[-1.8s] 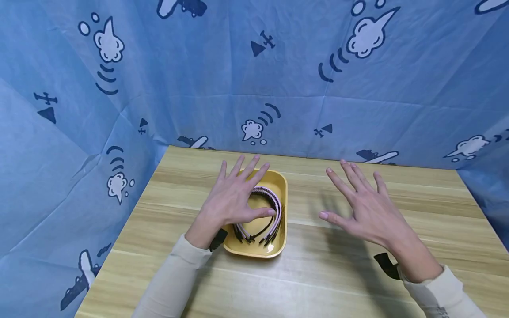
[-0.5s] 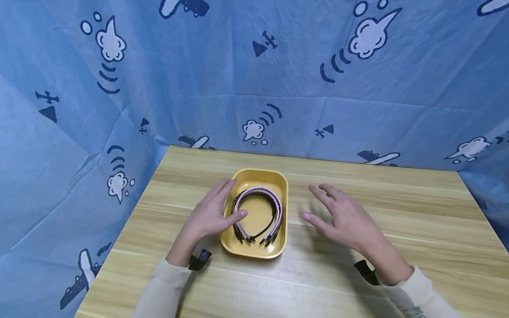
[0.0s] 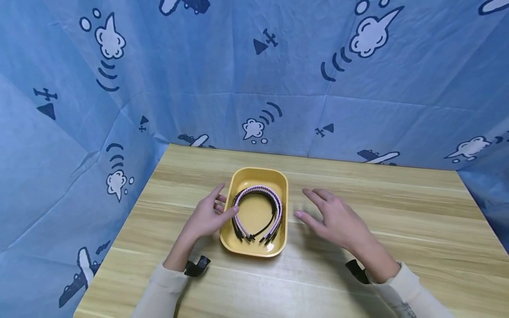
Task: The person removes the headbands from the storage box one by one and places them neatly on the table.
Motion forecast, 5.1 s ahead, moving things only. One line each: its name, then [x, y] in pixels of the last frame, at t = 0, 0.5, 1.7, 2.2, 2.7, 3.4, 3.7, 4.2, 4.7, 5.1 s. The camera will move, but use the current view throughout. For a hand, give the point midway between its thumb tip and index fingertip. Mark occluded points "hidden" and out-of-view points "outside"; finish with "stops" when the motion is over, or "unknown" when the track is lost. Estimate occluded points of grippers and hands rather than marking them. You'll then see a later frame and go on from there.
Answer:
pink headband with black tips: [258, 210] [258, 210] [258, 210] [258, 210] [262, 214] [263, 216] [263, 216] [264, 213] [276, 202] [292, 196]
left hand: [239, 195] [237, 200] [241, 212] [243, 211] stops
right hand: [309, 200] [302, 201] [274, 192] [269, 192] [262, 193] [260, 196] [261, 194] [265, 190] [277, 180] [291, 175]

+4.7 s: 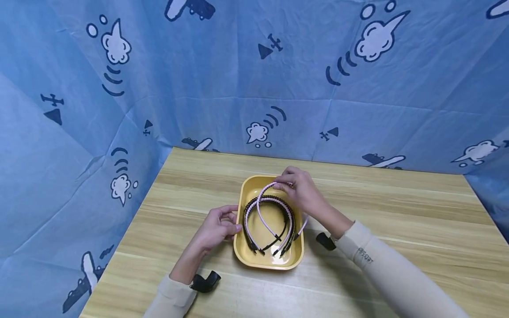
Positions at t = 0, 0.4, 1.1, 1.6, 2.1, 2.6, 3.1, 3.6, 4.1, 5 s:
pink headband with black tips: [282, 208] [297, 202] [316, 198] [322, 195] [329, 195] [329, 198] stops
right hand: [282, 184] [296, 179] [316, 175] [323, 173] [329, 175] [330, 178] stops

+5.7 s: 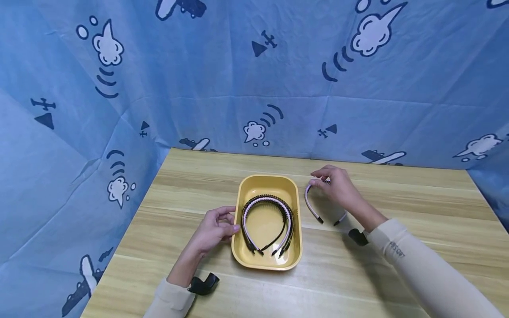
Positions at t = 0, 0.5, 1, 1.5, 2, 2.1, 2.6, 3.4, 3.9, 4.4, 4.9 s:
right hand: [319, 178] [309, 182] [298, 184] [282, 189] [272, 193] [269, 194] [261, 196] [262, 203] [260, 208] stops

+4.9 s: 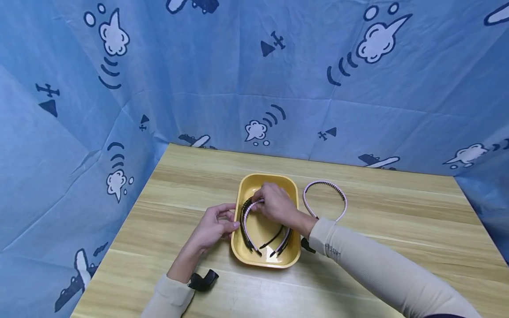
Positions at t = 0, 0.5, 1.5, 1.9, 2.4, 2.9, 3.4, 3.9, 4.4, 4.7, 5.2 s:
pink headband with black tips: [266, 225] [266, 225] [267, 225] [267, 226] [269, 221] [275, 217] [284, 214] [293, 212] [307, 213] [317, 212] [330, 209]
right hand: [259, 208] [260, 207] [260, 207] [261, 206] [264, 196] [268, 194] [279, 191] [286, 190] [299, 189] [309, 189] [321, 186]

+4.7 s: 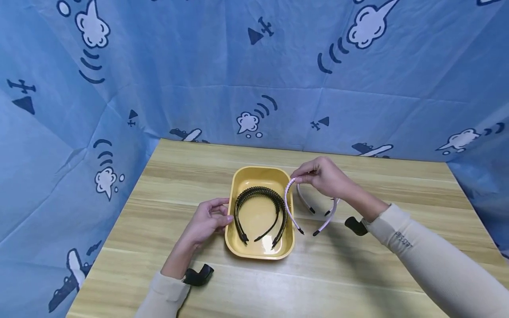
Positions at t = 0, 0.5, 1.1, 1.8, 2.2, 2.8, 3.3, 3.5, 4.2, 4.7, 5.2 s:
pink headband with black tips: [311, 202] [323, 199] [339, 194] [351, 191] [355, 189] [362, 189] [365, 190] [366, 191] [365, 193] stops
right hand: [303, 180] [314, 176] [329, 174] [341, 170] [346, 169] [352, 170] [356, 172] [357, 174] [355, 177] stops

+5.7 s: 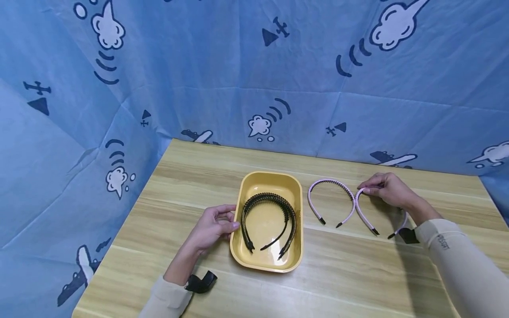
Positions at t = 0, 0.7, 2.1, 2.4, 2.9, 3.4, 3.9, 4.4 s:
right hand: [369, 189] [369, 189] [372, 182] [367, 179] [344, 182] [328, 186] [310, 190] [295, 195]

